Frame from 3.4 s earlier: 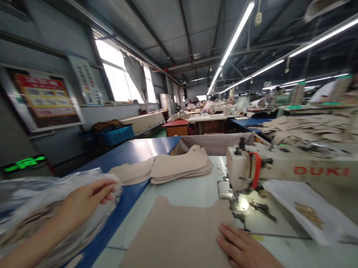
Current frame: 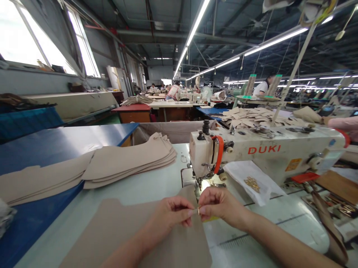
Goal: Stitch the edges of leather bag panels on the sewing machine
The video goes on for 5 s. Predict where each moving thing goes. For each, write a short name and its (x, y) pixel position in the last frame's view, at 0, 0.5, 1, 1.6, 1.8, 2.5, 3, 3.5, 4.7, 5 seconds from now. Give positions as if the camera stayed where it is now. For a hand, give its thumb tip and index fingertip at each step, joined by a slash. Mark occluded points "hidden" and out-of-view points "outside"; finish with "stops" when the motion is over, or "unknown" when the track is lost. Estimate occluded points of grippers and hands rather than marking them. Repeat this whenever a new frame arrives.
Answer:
beige leather bag panel: (133, 234) (133, 234) (133, 234) (133, 234) (133, 234) (133, 234) (133, 234) (132, 239) (133, 245) (134, 243)
small beige leather tab: (194, 212) (191, 212) (189, 211) (190, 213) (190, 209) (193, 207) (193, 207) (199, 205) (197, 199) (198, 200)
small gold metal ring: (199, 211) (193, 212) (193, 209) (191, 212) (191, 207) (196, 206) (196, 207) (203, 204) (200, 200) (201, 200)
left hand: (196, 213)/(194, 214) (197, 211)/(189, 208) (197, 209)/(192, 209) (187, 215)/(186, 213) (190, 212)/(185, 210) (192, 209)/(190, 209) (194, 208)/(194, 212) (192, 217)/(191, 196) (195, 203)/(197, 210) (196, 203)/(199, 209)
right hand: (199, 214)/(201, 207) (192, 211)/(193, 212) (193, 208)/(195, 208) (194, 214)/(194, 219) (196, 209)/(196, 214) (197, 209)/(196, 210) (197, 209)/(194, 211) (206, 206)/(204, 210) (206, 202)/(203, 205) (215, 241)/(210, 237)

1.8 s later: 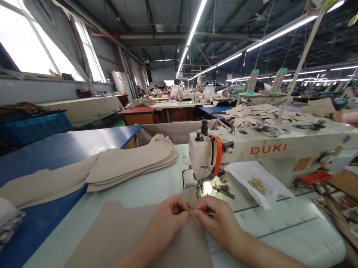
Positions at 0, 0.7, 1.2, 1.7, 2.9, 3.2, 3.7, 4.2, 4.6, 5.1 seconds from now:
beige leather bag panel: (133, 237) (133, 237) (133, 237) (133, 243) (133, 249) (134, 248) (134, 243) (136, 241) (135, 240) (134, 246)
small beige leather tab: (190, 213) (193, 212) (193, 211) (200, 209) (198, 203) stops
small gold metal ring: (192, 211) (196, 210) (196, 211) (204, 207) (202, 203) stops
left hand: (191, 216)/(186, 214) (192, 214)/(190, 213) (195, 212)/(194, 216) (193, 221)/(192, 199) (196, 207)/(198, 214) (197, 206)/(200, 213) (198, 207)/(200, 213) stops
right hand: (196, 213)/(196, 218) (197, 213)/(197, 215) (197, 213)/(194, 216) (208, 209)/(206, 214) (208, 206)/(205, 209) (217, 248)/(211, 243) (204, 239)/(205, 239) (205, 239)/(206, 239) (204, 239)/(207, 239) (203, 226)/(204, 224)

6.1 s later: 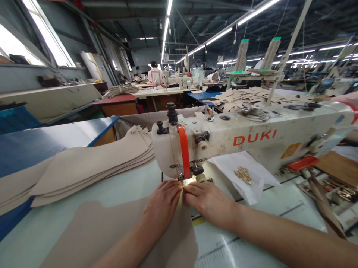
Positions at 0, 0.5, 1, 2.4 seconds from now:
beige leather bag panel: (116, 234) (119, 235) (114, 243) (118, 236)

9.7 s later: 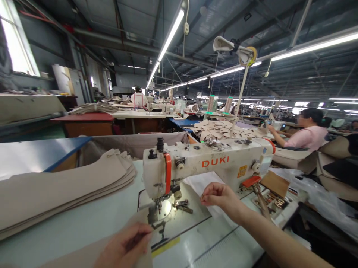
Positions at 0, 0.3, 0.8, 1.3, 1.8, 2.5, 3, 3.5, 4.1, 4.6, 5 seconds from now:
beige leather bag panel: (89, 257) (89, 257) (89, 257) (89, 257) (89, 257) (89, 257) (89, 257) (89, 257) (89, 257) outside outside
small beige leather tab: hidden (153, 239) (154, 234) (155, 235) (152, 243) (146, 246) (149, 246) (151, 241) (149, 238) (153, 242) (145, 239)
small gold metal ring: hidden (177, 221) (158, 235) (161, 232) (154, 242) (151, 240) (151, 241) (153, 238) (154, 235) (159, 237) (151, 236)
left hand: (150, 237)/(153, 238) (149, 246)/(153, 251) (146, 244)/(150, 250) (148, 244)/(151, 249) (153, 242)/(153, 246) (153, 242)/(149, 242) (147, 248)/(145, 247) (153, 242)/(147, 239) (148, 242)/(141, 244) (130, 246)/(135, 225) (133, 264)/(141, 237)
right hand: (200, 200)/(201, 200) (177, 227)/(181, 221) (157, 239)/(162, 237) (162, 233)/(160, 237) (151, 244)/(159, 242) (149, 241)/(156, 239) (154, 245)/(153, 250) (156, 240)/(156, 246) (156, 239)/(151, 244) (161, 242)/(160, 245) (155, 241)/(151, 244)

